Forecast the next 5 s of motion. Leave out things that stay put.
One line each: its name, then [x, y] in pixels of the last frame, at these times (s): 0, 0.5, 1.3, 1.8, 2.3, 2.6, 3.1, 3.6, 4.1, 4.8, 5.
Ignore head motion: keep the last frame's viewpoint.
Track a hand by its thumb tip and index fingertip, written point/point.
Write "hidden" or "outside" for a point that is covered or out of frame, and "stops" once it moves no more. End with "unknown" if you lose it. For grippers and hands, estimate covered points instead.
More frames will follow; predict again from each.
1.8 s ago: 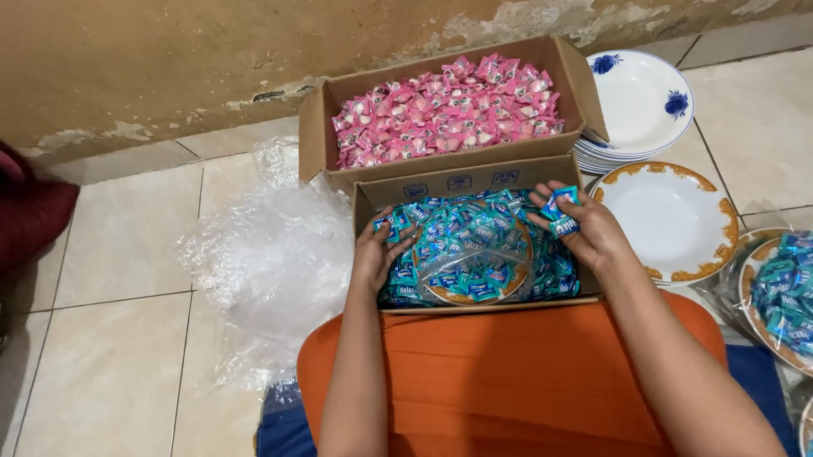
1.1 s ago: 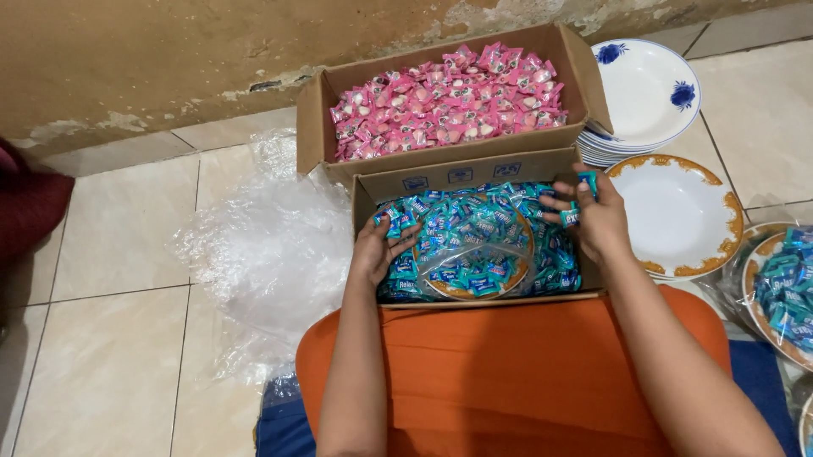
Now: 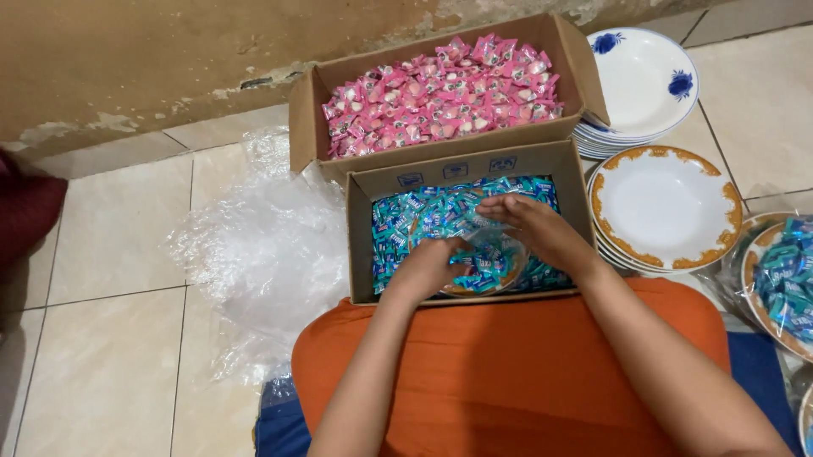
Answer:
handful of blue wrapped candies: hidden hidden hidden [542, 182] [542, 182] [543, 181] [505, 240] hidden hidden hidden hidden
left hand: [468, 268]/[470, 249] [389, 233]/[385, 209] [377, 227]/[379, 208] [379, 221]/[373, 207] [376, 214]/[371, 203] [383, 216]/[370, 199] [377, 218]/[377, 205] [454, 264]/[462, 236] [387, 231]/[391, 206] [380, 228]/[387, 216] [379, 217]/[384, 210]
right hand: [506, 195]/[480, 201] [536, 202]/[523, 181] [531, 199]/[533, 188] [544, 184]/[537, 183] [547, 181]/[542, 178] [547, 175]/[544, 174] [503, 208]/[488, 228] [521, 187]/[481, 202] [525, 211]/[513, 191] [524, 202]/[517, 196] [527, 193]/[518, 183]

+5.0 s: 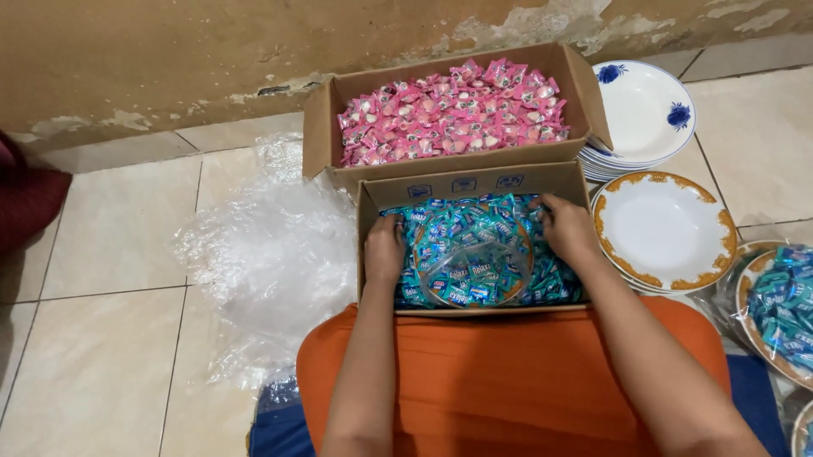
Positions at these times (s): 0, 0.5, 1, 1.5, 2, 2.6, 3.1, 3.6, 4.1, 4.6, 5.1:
handful of blue wrapped candies: hidden [561, 204] [559, 209] [560, 202] [561, 202] [507, 254] hidden hidden hidden hidden hidden
left hand: [396, 228]/[401, 221] [402, 230]/[381, 201] [399, 227]/[400, 221] [398, 221]/[395, 219] [398, 221]/[393, 219] [395, 223]/[398, 207] [470, 268]/[476, 233] [389, 221]/[387, 209] [402, 243]/[402, 224] [445, 267]/[429, 265] [434, 282]/[427, 282]
right hand: [542, 214]/[533, 204] [561, 202]/[567, 188] [570, 194]/[564, 195] [576, 191]/[577, 193] [577, 188]/[579, 194] [511, 251]/[493, 243] [517, 215]/[492, 211] [460, 297]/[457, 305] [470, 291]/[455, 277] [496, 276]/[475, 276] [525, 277]/[521, 261]

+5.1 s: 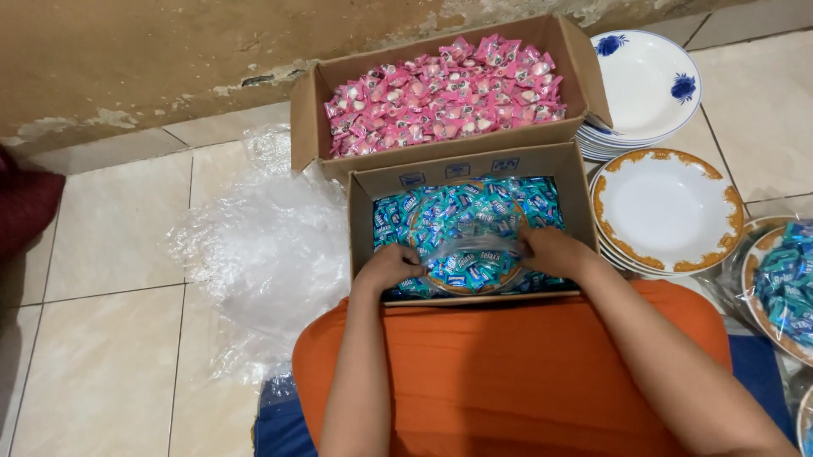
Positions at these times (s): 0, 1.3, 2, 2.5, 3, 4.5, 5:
handful of blue wrapped candies: hidden hidden [555, 184] [562, 183] [568, 184] [555, 202] hidden
left hand: [428, 273]/[422, 273] [406, 238]/[396, 209] [385, 227]/[387, 219] [400, 237]/[391, 228] [387, 212]/[391, 204] [389, 219]/[393, 223] [427, 246]/[426, 255]
right hand: [522, 264]/[517, 247] [531, 224]/[514, 187] [549, 187]/[544, 177] [586, 159]/[565, 155] [557, 188]/[564, 162] [561, 183]/[546, 174] [487, 273]/[469, 258]

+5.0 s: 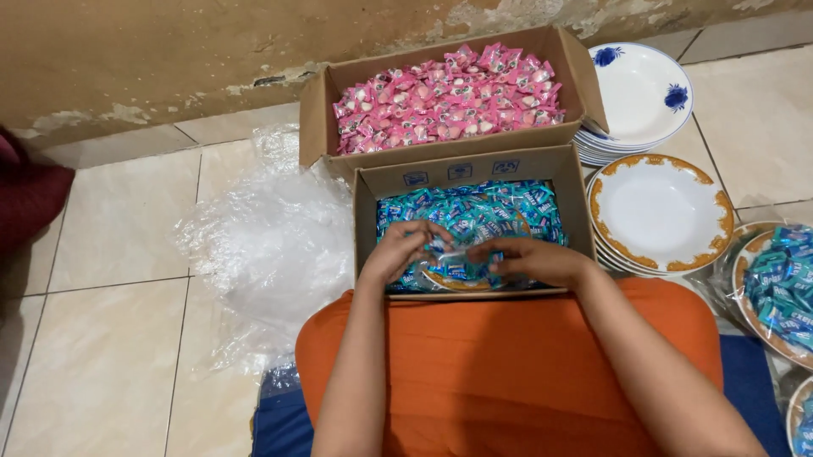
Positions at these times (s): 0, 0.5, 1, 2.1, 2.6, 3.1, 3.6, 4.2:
clear plastic bag: [471, 242] [470, 233] [471, 233] [472, 240] [477, 242] [479, 246] [477, 253] [477, 260]
left hand: [432, 239]/[431, 247] [474, 255]/[478, 244] [430, 271]/[425, 264] [417, 269]/[415, 267] [424, 278]/[424, 268] [417, 280]/[416, 268] [414, 307]/[415, 295] [408, 312]/[403, 306]
right hand: [489, 267]/[471, 253] [498, 205]/[472, 213] [519, 262]/[527, 257] [539, 255]/[531, 243] [547, 258]/[544, 246] [554, 264]/[552, 249] [542, 297]/[549, 286] [556, 305]/[553, 296]

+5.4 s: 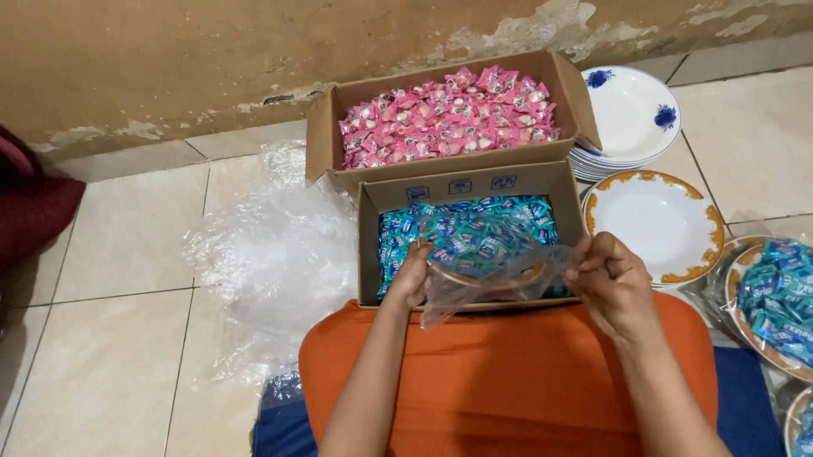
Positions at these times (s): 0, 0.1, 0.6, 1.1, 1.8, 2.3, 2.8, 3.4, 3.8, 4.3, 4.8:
white plate with orange-gold rim: [483, 244] [477, 238] [456, 220] [440, 214] [429, 207] [436, 215] [470, 228] [521, 199] [531, 193] [517, 220] [568, 249]
clear plastic bag: [488, 260] [485, 258] [476, 270] [463, 270] [457, 260] [448, 248] [472, 246] [515, 218] [526, 201] [516, 217] [565, 246]
left hand: [433, 241]/[420, 243] [420, 242]/[415, 237] [397, 233]/[403, 228] [385, 235]/[385, 220] [378, 233]/[372, 212] [378, 232]/[377, 220] [406, 237]/[406, 220] [469, 287]/[447, 260] [446, 258]/[439, 255] [421, 234]/[444, 220] [493, 218]/[505, 215]
right hand: [571, 273]/[594, 270] [590, 290]/[622, 288] [600, 244]/[555, 262] [627, 336]/[624, 353] [667, 327]/[636, 355] [542, 208]/[499, 252] [532, 192]/[508, 211] [581, 204]/[570, 208] [602, 195]/[583, 192] [595, 207]/[571, 212] [663, 265]/[652, 257]

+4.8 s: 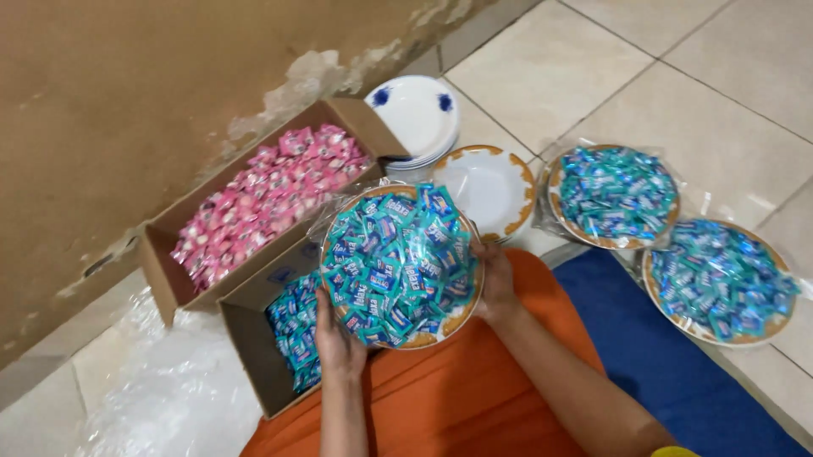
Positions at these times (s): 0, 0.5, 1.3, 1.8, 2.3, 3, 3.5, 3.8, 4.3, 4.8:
white plate with orange-gold rim: [401, 265] [670, 264] [737, 288] [746, 287] [741, 284] [741, 284] [741, 284] [741, 284] [741, 284] hidden
clear plastic bag: [400, 263] [675, 263] [740, 284] [748, 284] [743, 279] [743, 279] [743, 279] [743, 279] [743, 279] hidden
white plate with orange-gold rim: [483, 193] [483, 193] [483, 193] [483, 193] [483, 193] [482, 196] [486, 189] [452, 176] [333, 291] [347, 312]
left hand: [315, 283]/[336, 267] [601, 242]/[598, 240] [691, 247]/[679, 240] [677, 231]/[673, 242] [532, 148]/[535, 143] [439, 170]/[436, 181] [412, 159]/[436, 173] [362, 145]/[376, 158] [254, 307]/[275, 303] [273, 328]/[287, 325]
right hand: [468, 241]/[457, 240] [788, 272]/[787, 258] outside outside [752, 189]/[716, 175] [540, 161]/[532, 177] [527, 170]/[531, 168] [504, 149]/[506, 149] [379, 254]/[376, 246] [396, 271]/[393, 259]

